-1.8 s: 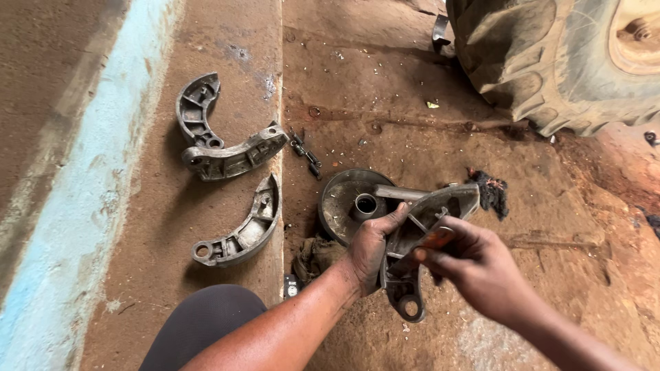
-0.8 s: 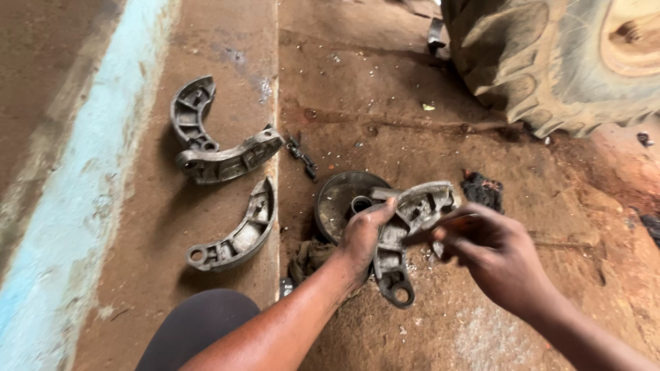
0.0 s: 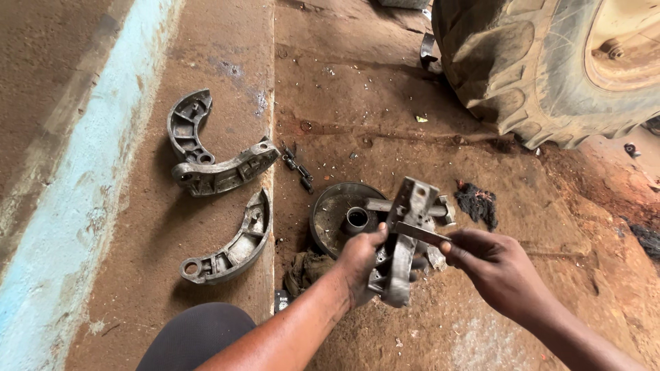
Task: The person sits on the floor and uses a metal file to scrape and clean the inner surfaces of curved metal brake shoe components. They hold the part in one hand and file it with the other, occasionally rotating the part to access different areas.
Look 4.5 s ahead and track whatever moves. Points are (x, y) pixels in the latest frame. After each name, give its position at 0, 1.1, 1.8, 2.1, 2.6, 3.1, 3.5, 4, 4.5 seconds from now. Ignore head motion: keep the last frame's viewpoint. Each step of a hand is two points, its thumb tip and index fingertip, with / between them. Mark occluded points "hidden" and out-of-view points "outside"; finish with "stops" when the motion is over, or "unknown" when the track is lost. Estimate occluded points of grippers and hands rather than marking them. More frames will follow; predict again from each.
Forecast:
curved metal brake shoe: (405, 239) (424, 258) (457, 252) (492, 262) (554, 264) (536, 245) (456, 246) (632, 323) (362, 192)
flat metal file: (421, 234) (454, 214) (457, 184) (450, 174) (442, 208) (463, 143) (429, 188) (443, 207) (493, 175)
left hand: (384, 226)/(411, 235) (413, 236)/(438, 256) (427, 235)/(431, 236) (422, 226)/(426, 218) (413, 206)/(416, 202) (411, 187)/(409, 179) (364, 194)/(378, 201) (421, 221)/(433, 226) (279, 198)/(279, 153)
right hand: (444, 245)/(442, 246) (475, 236)/(473, 233) (476, 202)/(478, 207) (482, 198)/(478, 197) (475, 225)/(467, 228) (494, 163)/(477, 151) (451, 196)/(436, 191) (477, 195)/(473, 207) (518, 190)/(513, 192)

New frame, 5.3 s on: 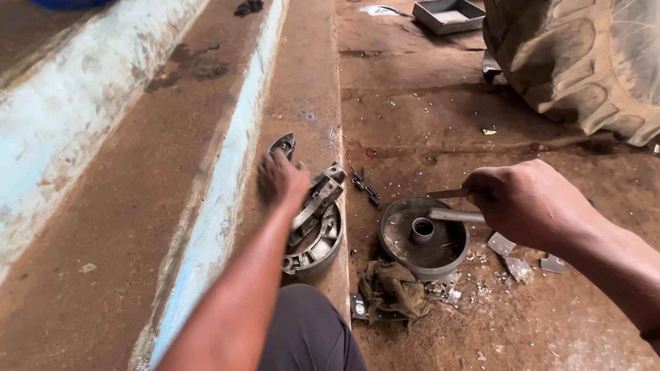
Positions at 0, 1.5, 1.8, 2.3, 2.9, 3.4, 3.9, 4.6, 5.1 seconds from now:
curved metal brake shoe: (280, 155) (393, 153) (391, 188) (433, 219) (421, 226) (409, 235) (407, 239) (411, 234) (407, 229)
flat metal file: (449, 194) (474, 175) (467, 222) (478, 222) (478, 213) (467, 229) (468, 230) (485, 222) (453, 243)
left hand: (298, 165)/(277, 151) (396, 195)/(410, 190) (393, 209)/(417, 210) (432, 216)/(459, 234) (418, 208)/(454, 232) (434, 211)/(452, 238) (435, 210)/(449, 238) (437, 232)/(449, 243) (424, 211)/(456, 222)
right hand: (466, 193)/(464, 191) (496, 178)/(501, 176) (485, 220)/(490, 212) (494, 216)/(501, 213) (490, 223)/(486, 213) (482, 236)/(469, 228) (476, 236)/(457, 230) (494, 229)/(500, 223) (465, 242)/(458, 223)

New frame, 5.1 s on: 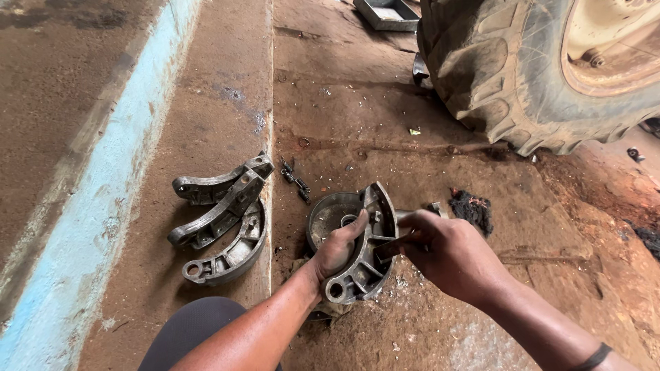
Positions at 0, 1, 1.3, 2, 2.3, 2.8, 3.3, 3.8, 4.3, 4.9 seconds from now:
flat metal file: (392, 247) (373, 248) (378, 250) (381, 241) (384, 241) (374, 251) (376, 246) (375, 241) (372, 242) (368, 249)
left hand: (365, 211)/(394, 224) (346, 205)/(373, 208) (357, 205)/(392, 218) (365, 209)/(391, 220) (370, 210)/(390, 228) (367, 208)/(390, 228) (365, 208)/(386, 225) (363, 206)/(384, 229) (365, 203)/(379, 233) (364, 207)/(380, 233)
right hand: (404, 247)/(398, 226) (382, 246)/(376, 243) (387, 247)/(385, 244) (393, 237)/(393, 229) (397, 234)/(397, 226) (383, 252)/(384, 235) (384, 247)/(386, 220) (381, 239)/(380, 243) (380, 243)/(372, 244) (376, 251)/(371, 253)

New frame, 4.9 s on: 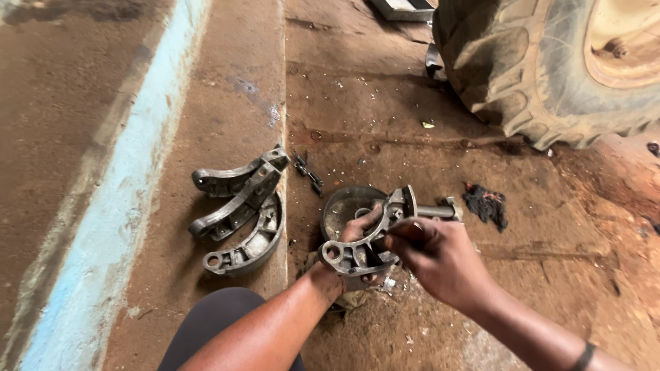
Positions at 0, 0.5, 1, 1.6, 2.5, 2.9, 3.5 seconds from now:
curved metal brake shoe: (375, 239) (380, 235) (379, 228) (377, 227) (379, 235) (378, 244) (390, 236)
flat metal file: (384, 243) (396, 233) (396, 236) (393, 236) (389, 237) (397, 235) (415, 227)
left hand: (379, 201)/(395, 227) (376, 196)/(402, 218) (364, 193)/(398, 214) (367, 188)/(401, 214) (380, 199)/(404, 223) (380, 206)/(402, 231) (391, 200)/(420, 228)
right hand: (392, 245)/(386, 248) (416, 235)/(407, 236) (410, 236)/(401, 234) (409, 238)/(400, 238) (400, 237)/(393, 234) (407, 238)/(398, 231) (418, 223)/(414, 223)

